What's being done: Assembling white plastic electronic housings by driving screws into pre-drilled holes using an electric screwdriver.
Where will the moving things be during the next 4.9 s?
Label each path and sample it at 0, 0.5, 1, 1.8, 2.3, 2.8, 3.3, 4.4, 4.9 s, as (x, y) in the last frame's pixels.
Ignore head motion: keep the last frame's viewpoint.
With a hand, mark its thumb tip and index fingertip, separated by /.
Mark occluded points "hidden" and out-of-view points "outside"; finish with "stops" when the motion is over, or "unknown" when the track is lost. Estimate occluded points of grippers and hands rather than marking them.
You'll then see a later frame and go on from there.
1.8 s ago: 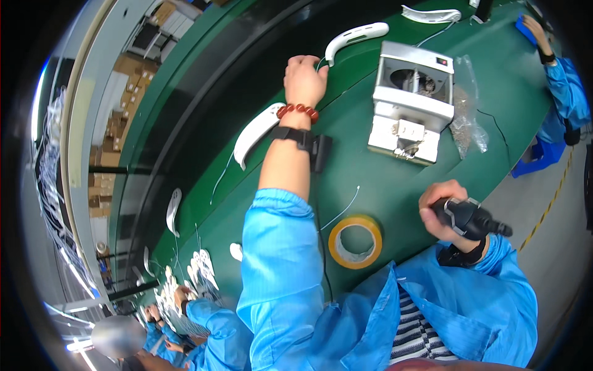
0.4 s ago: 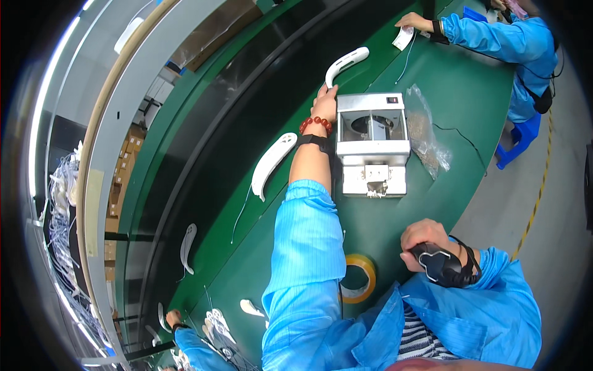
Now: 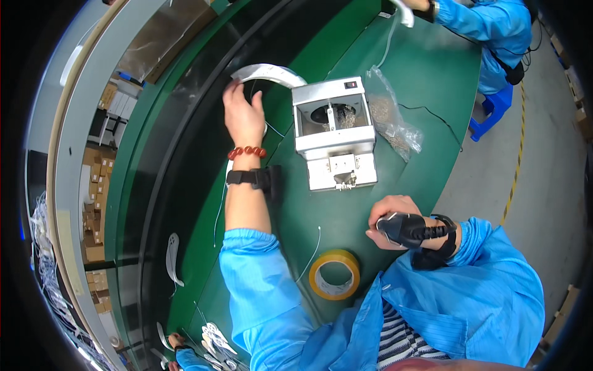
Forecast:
black electric screwdriver: (406, 229) (410, 221) (428, 157) (386, 127) (378, 132) (395, 181) (392, 221) (357, 306) (334, 285)
long curved white housing with blue wire: (269, 73) (211, 242) (272, 255) (321, 290) (329, 279) (332, 278) (325, 286) stops
left hand: (259, 93)/(243, 85) (232, 284)/(206, 284) (284, 281)/(266, 274) (328, 304)/(299, 289) (340, 291)/(311, 275) (347, 284)/(321, 269) (338, 285)/(319, 276) (350, 283)/(342, 282) (347, 279)/(320, 270)
right hand: (368, 236)/(372, 222) (369, 232)/(372, 220) (385, 161)/(383, 153) (339, 149)/(343, 138) (336, 154)/(335, 146) (353, 191)/(358, 183) (372, 221)/(367, 205) (364, 324)/(347, 295) (317, 295)/(307, 270)

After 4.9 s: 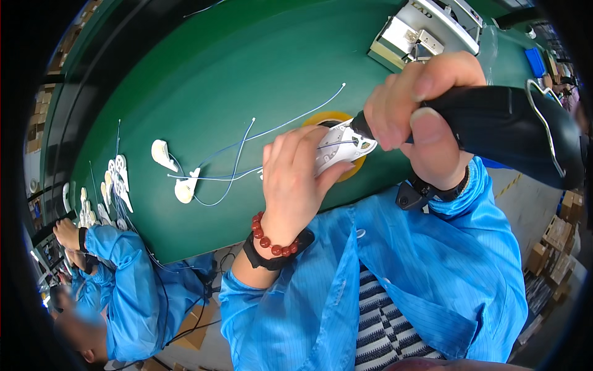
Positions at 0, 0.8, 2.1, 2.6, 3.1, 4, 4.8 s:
black electric screwdriver: (482, 121) (461, 100) (509, 47) (495, 46) (486, 167) (481, 204) (520, 66)
long curved white housing with blue wire: (332, 150) (332, 150) (338, 146) stops
right hand: (418, 125)/(421, 76) (369, 100)/(377, 74) (476, 25)/(476, 22) (465, 28)/(464, 27) (443, 194)/(450, 138) (392, 216)/(413, 185) (494, 42)/(492, 37)

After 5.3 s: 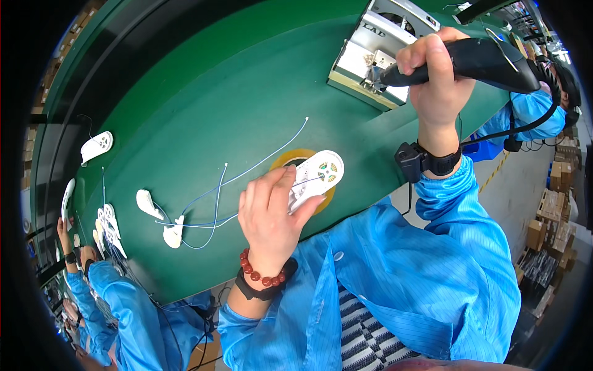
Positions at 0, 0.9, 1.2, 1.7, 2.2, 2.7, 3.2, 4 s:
black electric screwdriver: (468, 61) (404, 156) (379, 131) (376, 126) (378, 154) (383, 172) (388, 179) (439, 182)
left hand: (314, 200)/(292, 172) (314, 197)/(290, 169) (317, 198)/(291, 169) (318, 198)/(295, 172) (300, 192)/(293, 188) (311, 198)/(293, 175) (309, 197)/(291, 171) (308, 195)/(287, 167)
right hand: (436, 44)/(434, 38) (349, 172)/(344, 149) (311, 158)/(309, 143) (311, 151)/(308, 130) (344, 172)/(324, 132) (323, 201)/(323, 152) (301, 216)/(318, 183) (385, 185)/(399, 153)

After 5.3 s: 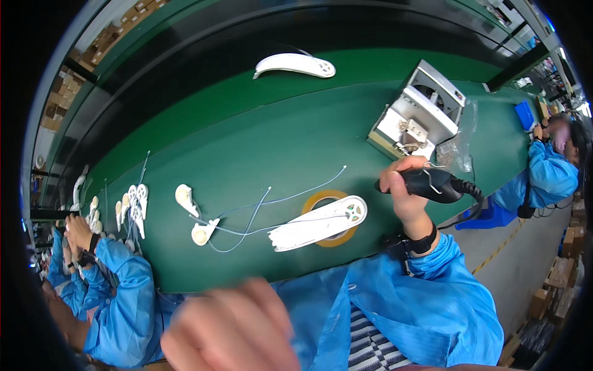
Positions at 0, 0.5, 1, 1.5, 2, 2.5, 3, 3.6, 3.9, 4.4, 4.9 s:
black electric screwdriver: (428, 184) (430, 175) (427, 180) (430, 179) (428, 167) (431, 163) (431, 154) (420, 162) (415, 166) (405, 172) (420, 179)
small white teardrop part with blue wire: (185, 198) (185, 198) (186, 175) (96, 304) (147, 241) (217, 181) stops
small white teardrop part with blue wire: (203, 233) (217, 207) (199, 192) (180, 230) (161, 280) (203, 215) (198, 215) stops
left hand: (244, 346)/(240, 339) (210, 203)/(189, 195) (191, 184)/(177, 178) (73, 299)/(69, 280) (154, 251)/(159, 244) (211, 202)/(191, 181) (236, 276)/(221, 241) outside outside (303, 265)/(309, 215) outside
right hand: (393, 174)/(407, 168) (397, 165)/(404, 160) (385, 171)/(396, 167) (385, 171)/(396, 166) (394, 160)/(401, 155) (395, 157)/(401, 153) (400, 156)/(404, 149) (464, 352)/(452, 350) (475, 344)/(464, 349) (371, 171)/(380, 161) (378, 173)/(389, 161)

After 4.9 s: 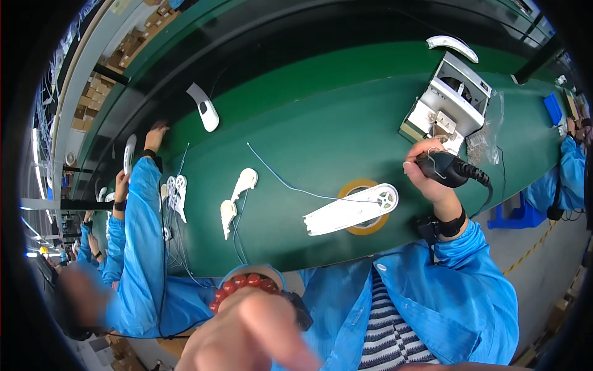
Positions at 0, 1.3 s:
long curved white housing with blue wire: (352, 211) (312, 69)
left hand: outside (314, 80)/(305, 55)

